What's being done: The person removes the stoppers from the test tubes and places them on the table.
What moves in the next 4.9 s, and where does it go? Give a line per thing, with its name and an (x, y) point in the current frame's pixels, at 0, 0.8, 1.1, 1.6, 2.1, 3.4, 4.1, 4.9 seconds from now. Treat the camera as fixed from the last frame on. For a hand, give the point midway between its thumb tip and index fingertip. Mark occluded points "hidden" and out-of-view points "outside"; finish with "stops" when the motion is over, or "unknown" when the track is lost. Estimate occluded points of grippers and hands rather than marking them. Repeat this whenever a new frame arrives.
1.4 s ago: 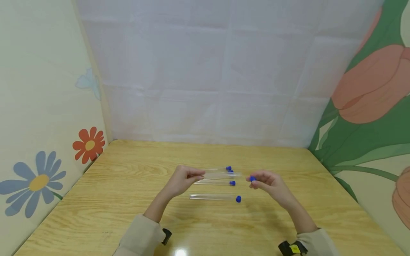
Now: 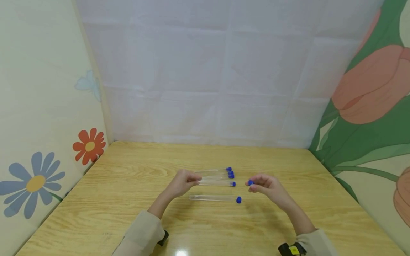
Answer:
clear test tube: (214, 181) (212, 185) (213, 187) (212, 189) (212, 192) stops
left hand: (203, 183) (203, 185) (204, 187) (202, 189) (198, 193) (198, 195) (199, 193) (196, 191)

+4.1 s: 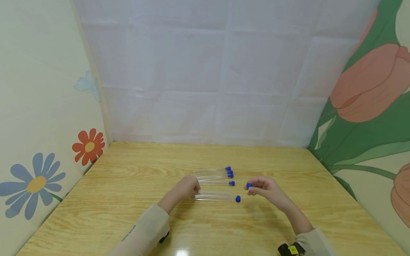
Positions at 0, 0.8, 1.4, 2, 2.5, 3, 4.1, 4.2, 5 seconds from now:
blue stopper: (249, 186) (246, 185) (242, 186) (238, 190) (237, 192) stops
left hand: (198, 192) (196, 190) (194, 189) (197, 190) (196, 190) (196, 191) (206, 178) (206, 180) (205, 183)
right hand: (253, 189) (248, 188) (245, 189) (242, 192) (240, 195) (241, 196) (245, 178) stops

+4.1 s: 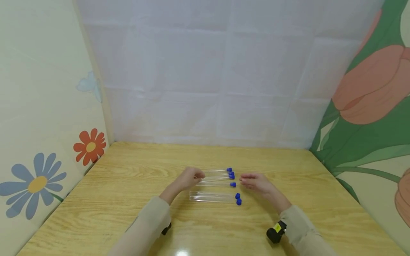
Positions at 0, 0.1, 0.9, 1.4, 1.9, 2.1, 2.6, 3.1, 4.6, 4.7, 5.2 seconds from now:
clear test tube: (213, 184) (213, 184) (213, 184) (213, 184) (214, 184) (214, 183) (215, 184) (216, 184) (222, 174) (223, 175) (226, 178)
blue stopper: (233, 185) (233, 185) (233, 185) (233, 184) (233, 184) (233, 184) (234, 184) (235, 185) (244, 174) (245, 175) (250, 178)
left hand: (207, 179) (207, 181) (206, 184) (206, 186) (207, 187) (208, 188) (207, 187) (207, 185) (209, 175) (210, 177) (213, 180)
right hand: (246, 180) (245, 180) (244, 182) (243, 183) (243, 183) (243, 183) (242, 183) (244, 182) (256, 174) stops

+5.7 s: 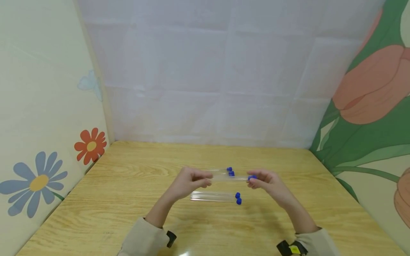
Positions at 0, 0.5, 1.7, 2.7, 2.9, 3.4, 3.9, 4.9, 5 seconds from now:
clear test tube: (227, 178) (228, 178) (227, 178) (226, 177) (226, 177) (225, 176) (223, 175) (217, 175) (217, 175)
left hand: (215, 180) (213, 176) (212, 176) (209, 175) (208, 175) (207, 174) (207, 173) (205, 174) (204, 175)

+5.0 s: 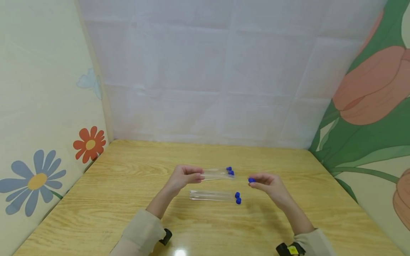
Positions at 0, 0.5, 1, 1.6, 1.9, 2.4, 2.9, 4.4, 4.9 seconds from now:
clear test tube: (217, 175) (214, 177) (213, 180) (213, 182) (213, 183) (212, 185) (212, 186) stops
left hand: (204, 175) (205, 177) (205, 178) (205, 180) (204, 181) (204, 182) stops

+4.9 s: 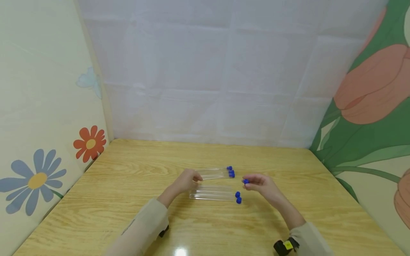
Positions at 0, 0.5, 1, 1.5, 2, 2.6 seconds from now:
blue stopper: (246, 181) (241, 180) (239, 182) (237, 186) stops
left hand: (203, 184) (199, 183) (199, 183) (199, 183) (199, 182) (202, 174)
right hand: (248, 184) (245, 182) (243, 184) (241, 189) (240, 190) (242, 180)

